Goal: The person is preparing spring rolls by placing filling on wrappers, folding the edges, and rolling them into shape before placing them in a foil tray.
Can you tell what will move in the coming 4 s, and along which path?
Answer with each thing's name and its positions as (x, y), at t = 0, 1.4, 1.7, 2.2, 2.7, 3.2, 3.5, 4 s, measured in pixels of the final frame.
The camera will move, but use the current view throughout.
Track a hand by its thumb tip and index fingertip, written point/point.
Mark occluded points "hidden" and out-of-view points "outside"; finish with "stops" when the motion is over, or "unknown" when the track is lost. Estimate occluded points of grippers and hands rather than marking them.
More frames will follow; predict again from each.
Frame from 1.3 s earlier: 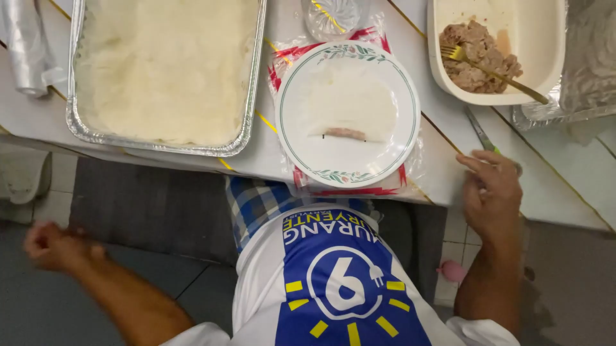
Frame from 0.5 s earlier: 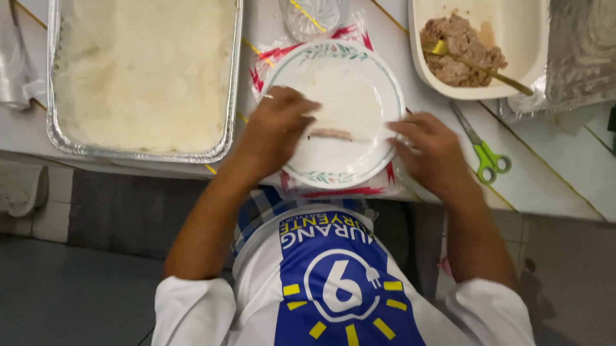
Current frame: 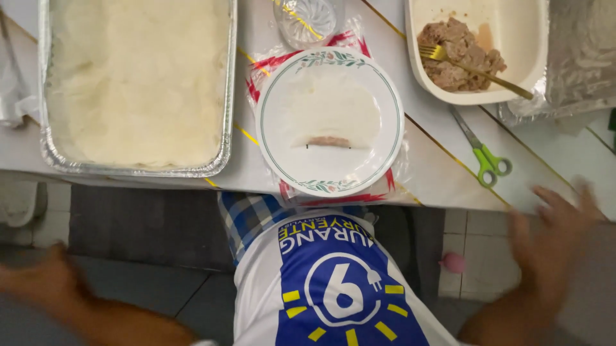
left hand: (57, 242)/outside (332, 134)/(343, 136) (330, 135)/(343, 137) (331, 134)/(343, 137) (330, 137)/(342, 140) (328, 137)/(334, 130) (329, 139)/(342, 128) (331, 138)/(337, 136)
right hand: (511, 214)/(533, 189) (362, 141)/(355, 134) (364, 140)/(355, 136) (354, 143)/(355, 127) (350, 139)/(374, 116) (345, 151)/(352, 134) (349, 148)/(349, 134) (349, 120)/(344, 112)

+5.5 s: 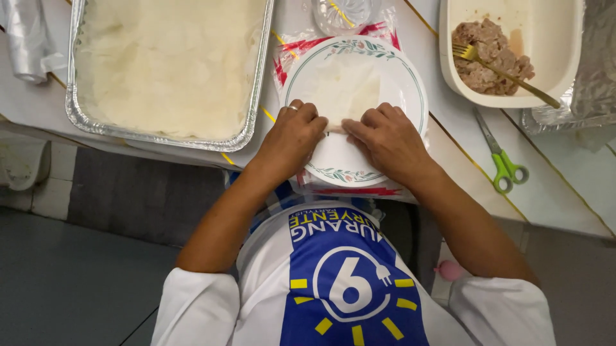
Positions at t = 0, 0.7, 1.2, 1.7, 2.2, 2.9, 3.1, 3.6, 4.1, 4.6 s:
left hand: (319, 134)/(323, 126) (314, 121)/(316, 128) (324, 125)/(329, 123) (342, 134)/(345, 131) (343, 143)/(356, 132) (351, 165)/(351, 128) (351, 164)/(352, 127) (344, 164)/(352, 123) (350, 153)/(349, 105) (348, 160)/(349, 117)
right hand: (351, 132)/(346, 125) (349, 133)/(333, 124) (347, 142)/(334, 122) (357, 138)/(349, 114) (360, 105)/(359, 104) (360, 110)/(363, 97) (362, 105)/(365, 93) (346, 76)/(358, 76) (348, 79)/(361, 76) (338, 74)/(359, 60)

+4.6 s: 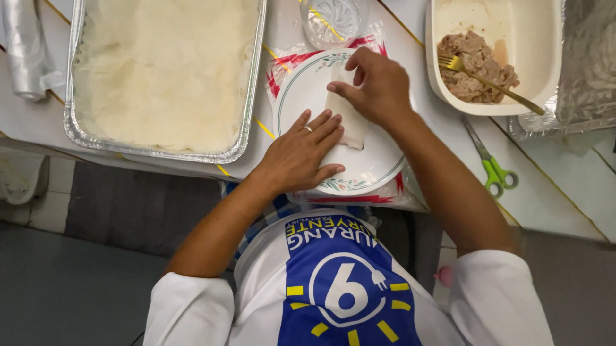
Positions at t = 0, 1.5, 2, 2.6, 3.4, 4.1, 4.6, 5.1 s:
spring roll wrapper with meat filling: (348, 113) (348, 110) (348, 108) (344, 105) (333, 83) (345, 110) stops
left hand: (342, 169)/(342, 127) (338, 172)/(343, 135) (338, 173)/(342, 136) (338, 192)/(341, 132) stops
right hand: (330, 87)/(350, 73) (344, 76)/(356, 66) (387, 38)/(379, 31) (323, 37)/(340, 41) (331, 135)/(325, 96) (358, 114)/(358, 64) (359, 159)/(358, 107) (356, 135)/(353, 93)

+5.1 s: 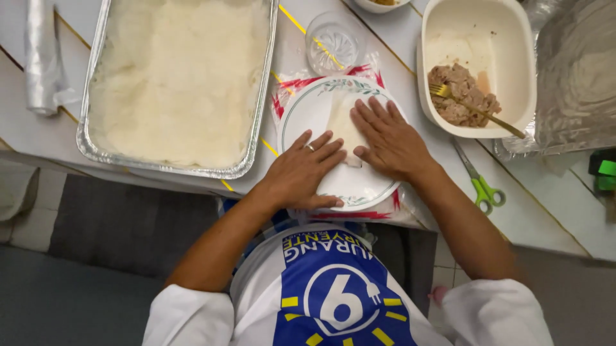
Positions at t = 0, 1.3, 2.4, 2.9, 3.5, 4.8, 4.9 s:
left hand: (342, 205)/(346, 154) (341, 202)/(345, 154) (330, 177)/(344, 147) (338, 160)/(336, 157) (338, 158)/(341, 151) (336, 147)/(339, 145) (337, 147)/(341, 145)
right hand: (356, 152)/(352, 114) (355, 190)/(350, 143) (354, 169)/(349, 158) (354, 164)/(352, 157) (356, 157)/(354, 153) (356, 150)/(352, 142) (358, 148)/(353, 142)

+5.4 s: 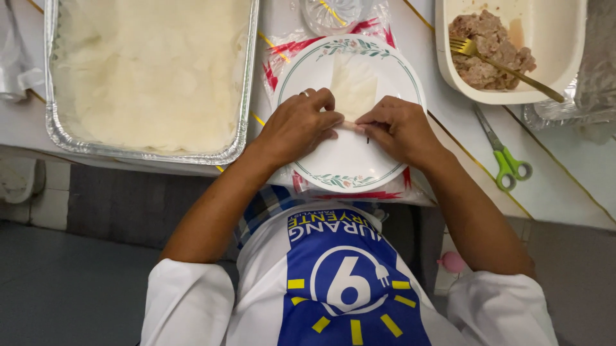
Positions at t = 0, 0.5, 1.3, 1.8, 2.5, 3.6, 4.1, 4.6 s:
left hand: (333, 130)/(337, 123) (333, 124)/(336, 121) (334, 127)/(338, 124) (338, 123)/(336, 120) (337, 124)/(343, 116) (332, 110)/(346, 111) (333, 114)/(338, 110) (337, 114)/(344, 104)

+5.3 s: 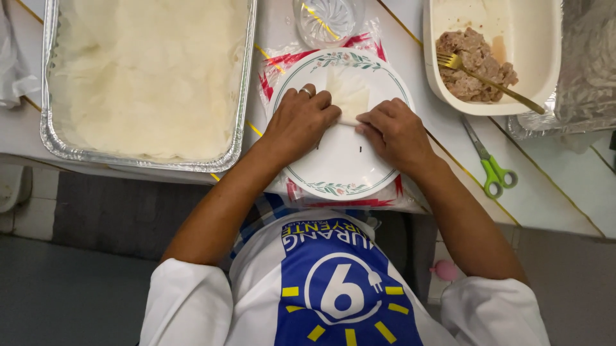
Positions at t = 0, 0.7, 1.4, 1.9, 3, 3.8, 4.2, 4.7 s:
left hand: (330, 116)/(333, 117) (331, 110)/(340, 115) (331, 118)/(344, 110) (330, 111)/(330, 111) (330, 107)/(331, 105) (331, 103)/(333, 100) (332, 100)/(332, 101) (335, 98)/(337, 97)
right hand: (362, 123)/(361, 118) (365, 122)/(364, 116) (361, 119)/(357, 116) (360, 119)/(359, 110) (363, 110)/(361, 108) (363, 106)/(359, 101) (365, 108)/(363, 100) (366, 101)/(362, 94)

